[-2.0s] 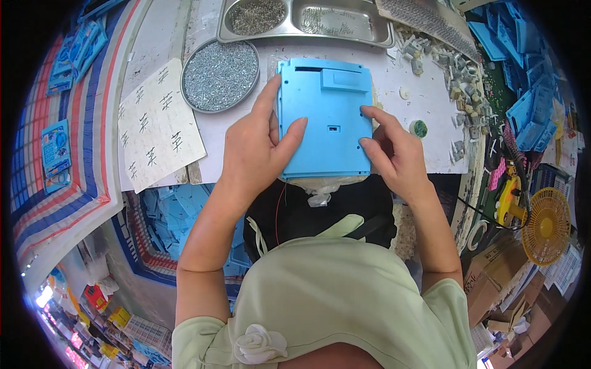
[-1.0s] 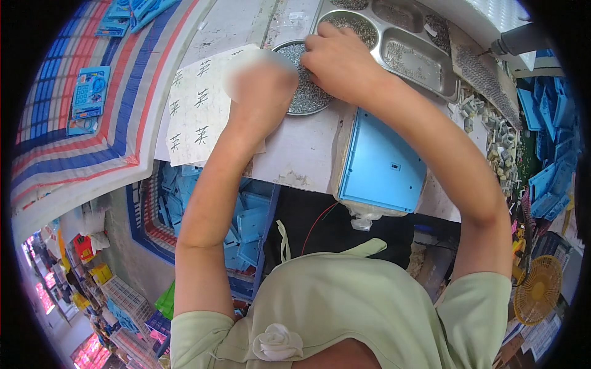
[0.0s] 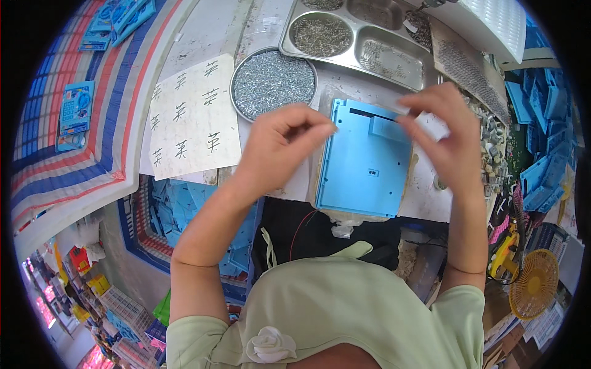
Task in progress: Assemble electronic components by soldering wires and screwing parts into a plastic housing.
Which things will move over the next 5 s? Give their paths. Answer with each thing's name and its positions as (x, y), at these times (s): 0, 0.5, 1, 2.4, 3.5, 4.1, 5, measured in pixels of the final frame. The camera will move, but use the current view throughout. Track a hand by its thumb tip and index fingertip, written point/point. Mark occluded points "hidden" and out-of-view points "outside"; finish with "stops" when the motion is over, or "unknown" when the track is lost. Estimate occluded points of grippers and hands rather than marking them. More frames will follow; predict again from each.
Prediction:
grey electric screwdriver: (436, 3) (436, 3) (436, 3) (436, 3) (436, 3) (436, 3) (507, 234)
left hand: (326, 130)/(326, 130) (336, 128)/(328, 126) (326, 113)/(318, 111) (255, 106)/(251, 103) (364, 183)/(368, 170) (326, 157)/(336, 151) (370, 193)/(372, 179)
right hand: (405, 122)/(403, 105) (400, 171)/(405, 163) (421, 161)/(423, 156) (273, 73)/(280, 71) (369, 169)/(375, 161) unknown

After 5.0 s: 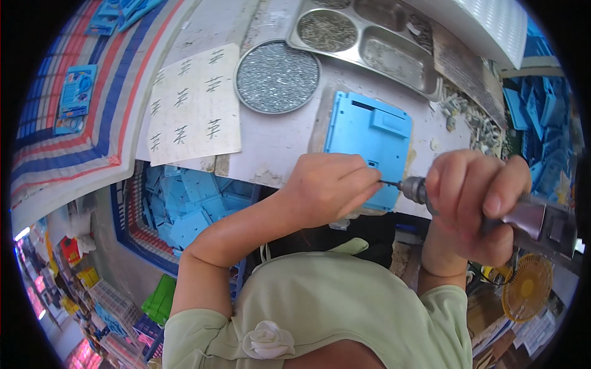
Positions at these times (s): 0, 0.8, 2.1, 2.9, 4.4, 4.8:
grey electric screwdriver: (508, 215) (496, 258) (482, 262) (502, 207) (517, 195) (510, 211)
left hand: (368, 185)/(371, 171) (286, 65)/(272, 69) (364, 189)/(355, 186) (362, 189)/(359, 185) (365, 190)/(373, 184) (366, 178)/(375, 169)
right hand: (504, 243)/(494, 202) (464, 271)/(468, 237) (429, 278)/(444, 251) (454, 225)/(457, 194) (486, 223)/(477, 172) (495, 274)/(484, 203)

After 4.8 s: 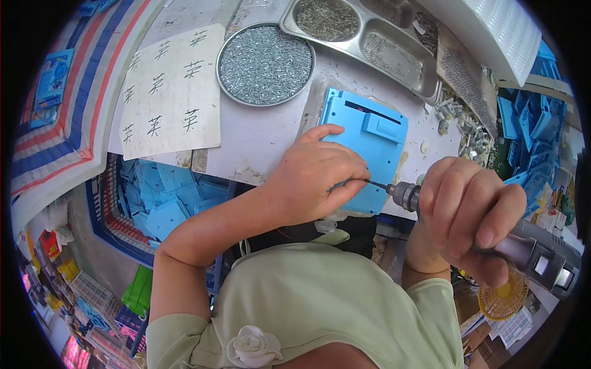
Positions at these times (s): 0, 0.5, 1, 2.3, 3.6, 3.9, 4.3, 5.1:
closed blue plastic housing: (363, 148) (363, 148) (363, 148) (363, 148) (363, 148) (363, 148) (363, 148) (190, 211)
grey electric screwdriver: (503, 240) (479, 89) (454, 65) (405, 248) (443, 304) (506, 219) (492, 249) (535, 203)
left hand: (355, 181)/(367, 175) (266, 73)/(261, 72) (267, 60)/(259, 65) (281, 146)/(271, 147) (316, 165)/(341, 159) (347, 184)/(363, 178) (351, 181)/(367, 171) (192, 219)/(182, 218)
right hand: (485, 305)/(486, 241) (460, 78)/(418, 50) (379, 44)/(378, 54) (341, 241)/(358, 193) (421, 312)/(427, 257) (481, 196)/(477, 179) (448, 222)/(447, 204) (530, 207)/(516, 159)

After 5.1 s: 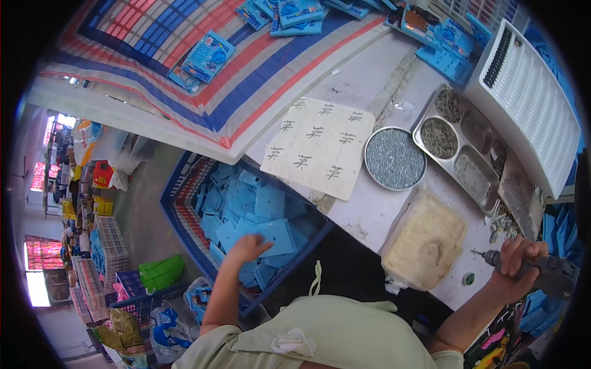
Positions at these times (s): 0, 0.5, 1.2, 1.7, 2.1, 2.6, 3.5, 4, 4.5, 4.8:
grey electric screwdriver: (536, 270) (540, 282) (552, 138) stops
open blue housing with circuit board: (300, 11) (296, 9) (440, 196) (431, 248) (431, 240) stops
left hand: (271, 246)/(260, 241) (278, 14)/(272, 18) (381, 238)/(384, 237) (390, 283)/(401, 277) (399, 279)/(408, 274) (398, 295)/(413, 291) (363, 274)/(374, 263) (380, 270)/(386, 266) (374, 271)/(382, 268) (376, 269)/(387, 264)
right hand: (534, 276)/(530, 248) (532, 285)/(536, 267) (458, 252)/(442, 210) (449, 248)/(448, 259) (451, 237)/(455, 241) (419, 289)/(423, 277) (384, 273)/(394, 266) (545, 113)/(546, 106) (520, 35)/(521, 34) (565, 185)/(563, 182)

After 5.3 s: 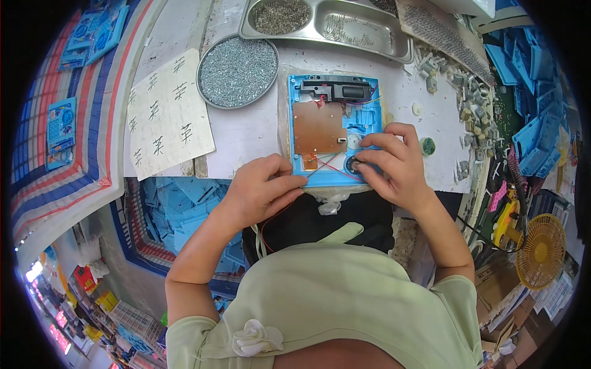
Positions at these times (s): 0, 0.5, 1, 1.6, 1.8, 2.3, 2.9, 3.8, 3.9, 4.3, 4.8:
handful of white plastic parts: hidden hidden hidden hidden hidden hidden (500, 296) hidden (562, 167) (426, 91) (435, 94)
left hand: (295, 194)/(303, 181) (295, 196)/(300, 183) (289, 196)/(294, 181) (272, 174)/(277, 165) (270, 168)/(274, 160) (270, 170)/(273, 160) (272, 169)/(274, 160) (291, 183)/(293, 171) (290, 184)/(293, 173) (291, 192)/(295, 180) (290, 197)/(296, 183)
right hand: (363, 165)/(364, 156) (357, 174)/(359, 162) (388, 172)/(391, 158) (516, 316)/(520, 313) (500, 294)/(516, 290) (487, 291)/(505, 286) (490, 293)/(503, 292) unknown

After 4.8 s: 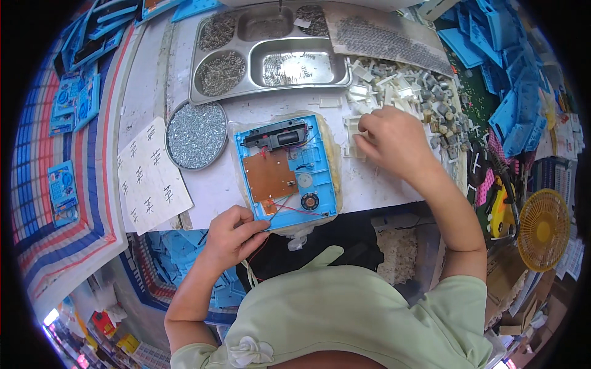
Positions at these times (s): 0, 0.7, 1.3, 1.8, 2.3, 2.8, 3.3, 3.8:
white plastic lever piece: hidden (410, 134) (334, 195) (362, 212) (345, 181) (313, 179) (314, 178) (325, 177)
left hand: (264, 236)/(265, 224) (304, 53)/(305, 46) (308, 205)/(322, 197) (316, 184)/(316, 173) (297, 168)/(296, 163) (291, 173)/(287, 171) (286, 174)/(283, 169) (318, 180)/(320, 165)
right hand: (364, 136)/(368, 130) (396, 143)/(398, 125) (325, 199)/(329, 185) (371, 224)/(363, 201) (364, 188)/(358, 172) (338, 183)/(327, 169) (349, 191)/(337, 176) (422, 163)/(431, 148)

